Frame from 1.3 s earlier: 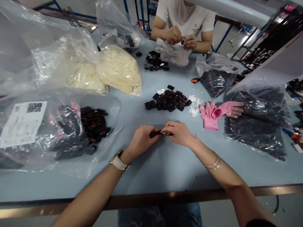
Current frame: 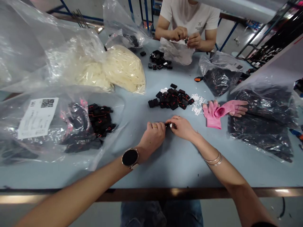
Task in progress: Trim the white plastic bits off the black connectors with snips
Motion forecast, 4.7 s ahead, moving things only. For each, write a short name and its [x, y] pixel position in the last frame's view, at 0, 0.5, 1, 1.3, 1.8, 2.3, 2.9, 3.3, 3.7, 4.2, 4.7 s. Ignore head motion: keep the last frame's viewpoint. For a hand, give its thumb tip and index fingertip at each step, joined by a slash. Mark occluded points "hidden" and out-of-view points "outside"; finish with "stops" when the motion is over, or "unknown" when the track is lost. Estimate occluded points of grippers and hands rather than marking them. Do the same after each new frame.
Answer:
metal snips: [171, 125] [180, 125] [182, 126] [178, 128] [177, 127] stops
right hand: [172, 126]/[164, 124] [180, 112]/[171, 115] [179, 118]/[173, 126] [174, 120]/[170, 129] [171, 120]/[169, 128] stops

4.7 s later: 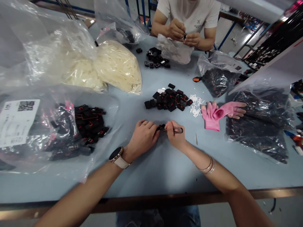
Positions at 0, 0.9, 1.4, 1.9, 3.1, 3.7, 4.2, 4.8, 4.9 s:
metal snips: [174, 130] [178, 125] [179, 119] [162, 133] [202, 110] [201, 110] [198, 112] [171, 125] [169, 126]
black connector: hidden hidden [175, 108] [162, 124] [160, 129] stops
left hand: [158, 130]/[158, 131] [104, 108]/[108, 103] [159, 133]/[158, 120] [157, 131]/[157, 121] [159, 132]/[161, 130] [159, 132]/[161, 130] [159, 132]/[161, 130] [158, 130]/[160, 128] [158, 130]/[159, 129]
right hand: [169, 122]/[166, 130] [175, 115]/[172, 125] [177, 116]/[171, 107] [163, 130]/[155, 125] [201, 114]/[201, 111] [203, 114]/[201, 115] [200, 115]/[199, 114] [166, 127]/[165, 129] [164, 129]/[162, 131]

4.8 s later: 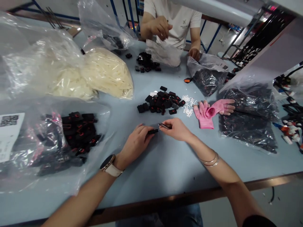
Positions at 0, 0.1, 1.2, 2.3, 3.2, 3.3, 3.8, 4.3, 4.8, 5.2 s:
metal snips: [165, 126] [164, 128] [154, 136] [155, 138] [163, 128] [165, 127] [162, 131] [157, 137] stops
black connector: [153, 131] [153, 131] [148, 135] [149, 134] [152, 132] [151, 132] [151, 133] stops
right hand: [160, 129]/[160, 131] [158, 131]/[157, 134] [158, 137]/[153, 136] [157, 136]/[154, 134] [164, 129]/[159, 128] [163, 128]/[158, 128] [160, 133]/[155, 129] [160, 133]/[153, 133] [157, 133]/[152, 132] [159, 133]/[151, 130]

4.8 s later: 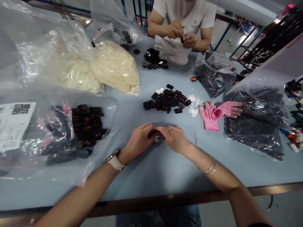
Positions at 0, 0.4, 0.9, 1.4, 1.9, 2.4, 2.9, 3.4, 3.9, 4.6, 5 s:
metal snips: [159, 137] [161, 137] [174, 133] [172, 132] [170, 131] [166, 131] [171, 131] stops
right hand: [161, 131]/[156, 130] [163, 131]/[155, 127] [168, 127]/[160, 123] [167, 125]/[163, 130] [163, 126]/[160, 131] [159, 125]/[158, 130] [165, 124]/[161, 130] stops

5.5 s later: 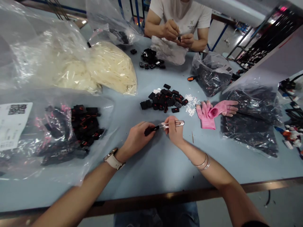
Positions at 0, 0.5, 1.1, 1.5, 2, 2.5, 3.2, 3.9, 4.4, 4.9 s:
metal snips: [173, 124] [174, 122] [179, 113] [169, 122] [182, 112] [193, 112] [186, 113] [164, 129] [160, 132] [160, 133]
black connector: [175, 110] [175, 110] [174, 110] [165, 124] [155, 129] [156, 129] [156, 128] [153, 130] stops
left hand: [154, 130]/[155, 129] [93, 111]/[112, 115] [157, 134]/[157, 126] [159, 135]/[158, 125] [156, 133]/[157, 129] [155, 132]/[157, 130] [155, 130]/[157, 128] [155, 131]/[155, 131] stops
right hand: [170, 116]/[166, 125] [173, 112]/[169, 122] [177, 112]/[176, 108] [163, 124]/[167, 123] [176, 112]/[176, 114] [191, 115]/[192, 115] [180, 116]/[184, 121] [162, 130]/[158, 129] stops

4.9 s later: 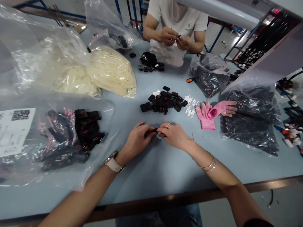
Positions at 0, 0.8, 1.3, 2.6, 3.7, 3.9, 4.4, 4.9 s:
metal snips: [160, 135] [167, 128] [166, 128] [173, 129] [168, 130] [167, 131] [171, 132] [168, 132]
right hand: [162, 133]/[157, 133] [160, 128]/[156, 127] [159, 129]/[157, 128] [172, 120]/[164, 130] [163, 124]/[160, 131] [161, 125]/[160, 132] [168, 124]/[163, 131] [163, 125]/[162, 132]

